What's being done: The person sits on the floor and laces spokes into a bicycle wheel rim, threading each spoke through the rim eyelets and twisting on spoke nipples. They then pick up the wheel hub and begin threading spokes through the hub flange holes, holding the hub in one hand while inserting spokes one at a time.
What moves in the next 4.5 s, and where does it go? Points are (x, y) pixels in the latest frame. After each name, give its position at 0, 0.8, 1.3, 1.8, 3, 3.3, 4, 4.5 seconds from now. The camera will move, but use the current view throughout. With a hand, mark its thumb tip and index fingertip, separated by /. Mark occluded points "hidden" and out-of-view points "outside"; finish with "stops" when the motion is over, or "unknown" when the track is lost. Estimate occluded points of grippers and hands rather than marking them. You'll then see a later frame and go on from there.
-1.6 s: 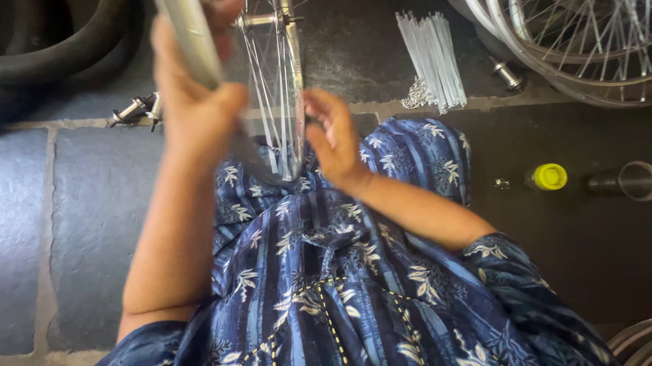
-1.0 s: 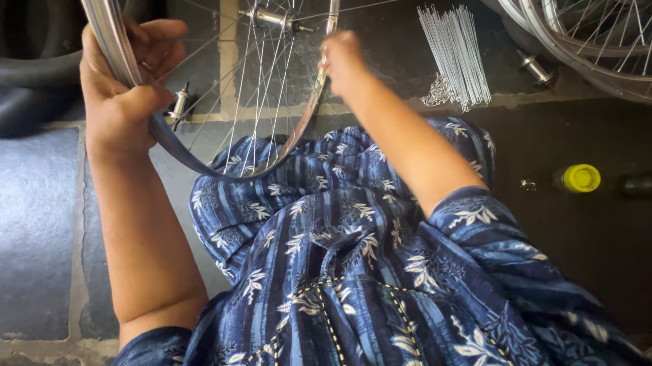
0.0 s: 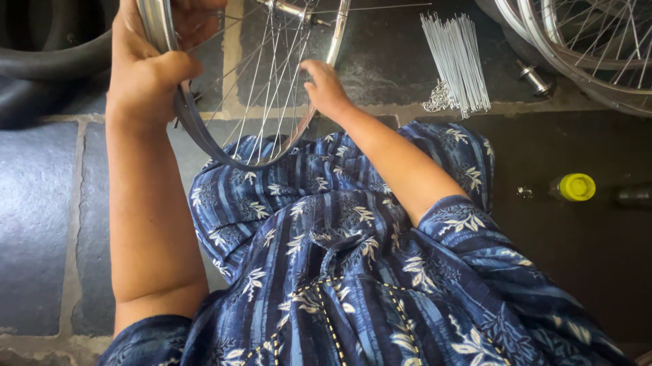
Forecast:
partly laced silver bicycle wheel: (260, 43) (259, 42) (258, 50) (272, 43) (248, 54) (240, 51) (248, 55) (311, 37)
left hand: (197, 62)/outside (217, 83)/(200, 17) (232, 115)/(221, 62) (268, 144)/(250, 103) (181, 128)/(153, 61) (164, 116)/(141, 46) (193, 122)/(178, 51) (355, 86)/(343, 38)
right hand: (306, 84)/(298, 61) outside outside unknown

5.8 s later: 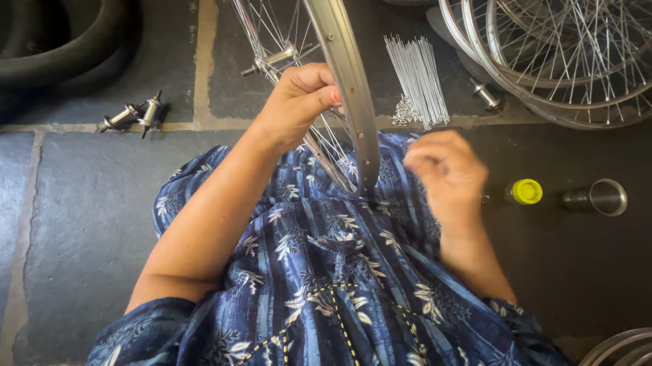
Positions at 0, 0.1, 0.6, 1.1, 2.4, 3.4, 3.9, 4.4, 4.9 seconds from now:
partly laced silver bicycle wheel: (306, 66) (308, 67) (304, 63) (302, 63) (307, 67) (305, 64) (274, 60) (227, 64) (234, 59)
small metal spoke nipple: (406, 163) (414, 130) (365, 82) hidden (358, 103) (353, 99) hidden hidden hidden
left hand: (339, 91)/(345, 93) (344, 91)/(349, 93) (344, 88)/(352, 78) (345, 87)/(353, 77) (347, 101)/(360, 94) (346, 94)/(364, 95) (302, 95)/(281, 33) (163, 99)/(140, 31) (195, 110)/(178, 54)
right hand: (400, 161)/(404, 153) (414, 132)/(417, 123) (361, 90)/(358, 79) (359, 90)/(360, 84) (374, 166)/(395, 136) (362, 177)/(383, 147) (301, 172)/(311, 134) (333, 35)/(352, 28) (267, 31)/(253, 3)

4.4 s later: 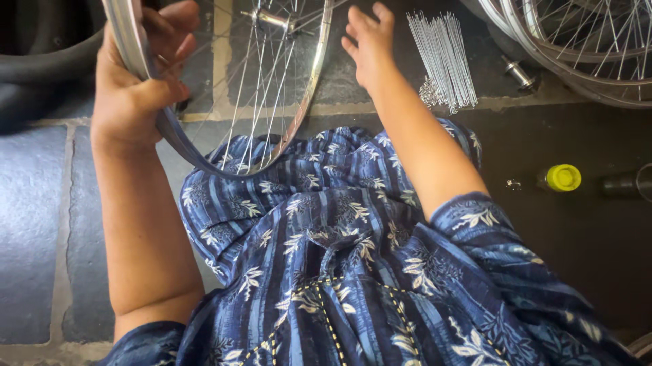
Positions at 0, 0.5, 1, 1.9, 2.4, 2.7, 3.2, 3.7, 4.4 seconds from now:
partly laced silver bicycle wheel: (244, 51) (251, 46) (261, 47) (265, 42) (265, 45) (260, 52) (240, 60) (236, 56) (277, 43)
left hand: (184, 89)/(158, 21) (214, 100)/(196, 42) (241, 112)/(228, 61) (247, 131)/(232, 89) (262, 92)/(212, 20) (246, 120)/(238, 65) (203, 149)/(179, 109) (176, 145)/(148, 108) (275, 114)/(269, 79)
right hand: (351, 15)/(371, 6) (284, 13)/outside (255, 4)/outside outside (268, 19)/(263, 20) (287, 57)/(278, 46) (420, 99)/(417, 97) (407, 112)/(406, 111) (378, 130)/(377, 120)

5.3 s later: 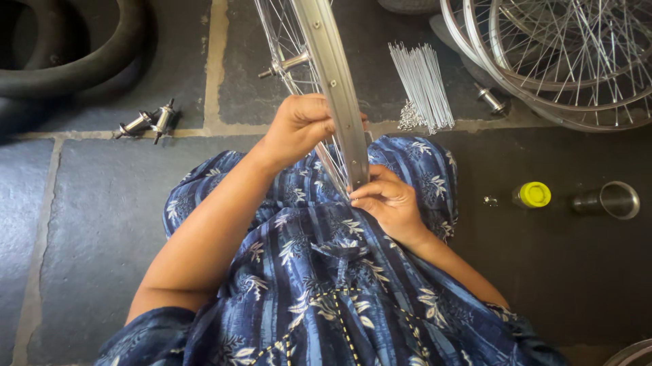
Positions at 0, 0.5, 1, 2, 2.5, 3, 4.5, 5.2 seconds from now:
small metal spoke nipple: (350, 198) (356, 208) (386, 177) (365, 134) (365, 137) (366, 137) hidden hidden
left hand: (347, 124)/(358, 118) (356, 135)/(358, 139) (353, 140)/(355, 143) (357, 134)/(362, 133) (358, 133)/(366, 131) (360, 132)/(369, 129) (353, 134)/(366, 134) (354, 133)/(364, 131)
right hand: (355, 204)/(354, 197) (359, 212)/(359, 205) (393, 176)/(388, 170) (366, 140)/(368, 135) (366, 139)/(368, 136) (366, 141)/(368, 137) (366, 158)/(359, 142) (365, 166)/(369, 143)

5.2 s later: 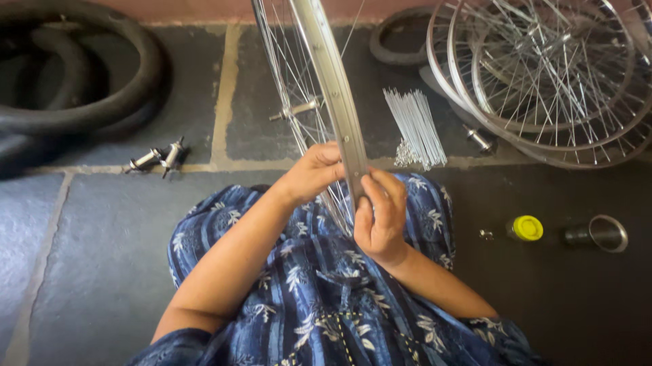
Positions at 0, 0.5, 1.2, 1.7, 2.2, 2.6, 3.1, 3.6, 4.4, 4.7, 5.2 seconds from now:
partly laced silver bicycle wheel: (314, 105) (314, 107) (285, 103) (262, 104) (271, 105) (272, 105) (275, 101) (277, 111) (248, 106) stops
left hand: (353, 169)/(362, 167) (354, 173)/(364, 164) (304, 162)/(290, 118) (200, 161)/(201, 129) (235, 162)/(233, 128) (236, 173)/(237, 142) (243, 187)/(240, 162) (267, 142)/(232, 83) (227, 198)/(220, 166) (211, 205)/(205, 171) (212, 212)/(207, 179)
right hand: (364, 200)/(368, 179) (371, 208)/(385, 186) (321, 195)/(327, 170) (351, 62)/(372, 50) (295, 93)/(277, 65) (287, 84)/(302, 86) (293, 69)/(287, 63) (281, 92)/(276, 88) (395, 172)/(396, 162) (393, 175)/(392, 166) (397, 162)/(396, 161)

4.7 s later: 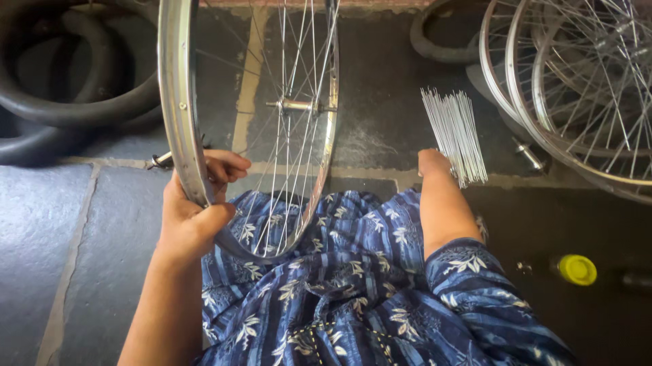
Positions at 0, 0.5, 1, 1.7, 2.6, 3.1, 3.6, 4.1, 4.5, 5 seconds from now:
partly laced silver bicycle wheel: (260, 110) (265, 110) (266, 109) (336, 105) (349, 116) (349, 119) (339, 116) (336, 115) (337, 116) (339, 120)
small metal spoke nipple: hidden hidden hidden hidden (367, 260) (429, 192) (408, 184) (386, 176) stops
left hand: (227, 211)/(222, 177) (228, 219)/(224, 186) (231, 220)/(228, 186) (376, 178)/(372, 147) (372, 168)/(376, 172) (382, 162)/(387, 160) (376, 164)/(384, 161) (378, 166)/(385, 164) (375, 170)/(388, 162) (377, 171)/(393, 165)
right hand: (423, 171)/(423, 161) (429, 157)/(428, 156) (427, 155)/(427, 155) (361, 247)/(358, 244) (372, 260)/(369, 256) (433, 197)/(437, 189) (386, 177)/(385, 169) (388, 180)/(390, 177) (386, 190)/(380, 188) (401, 219)/(416, 198)

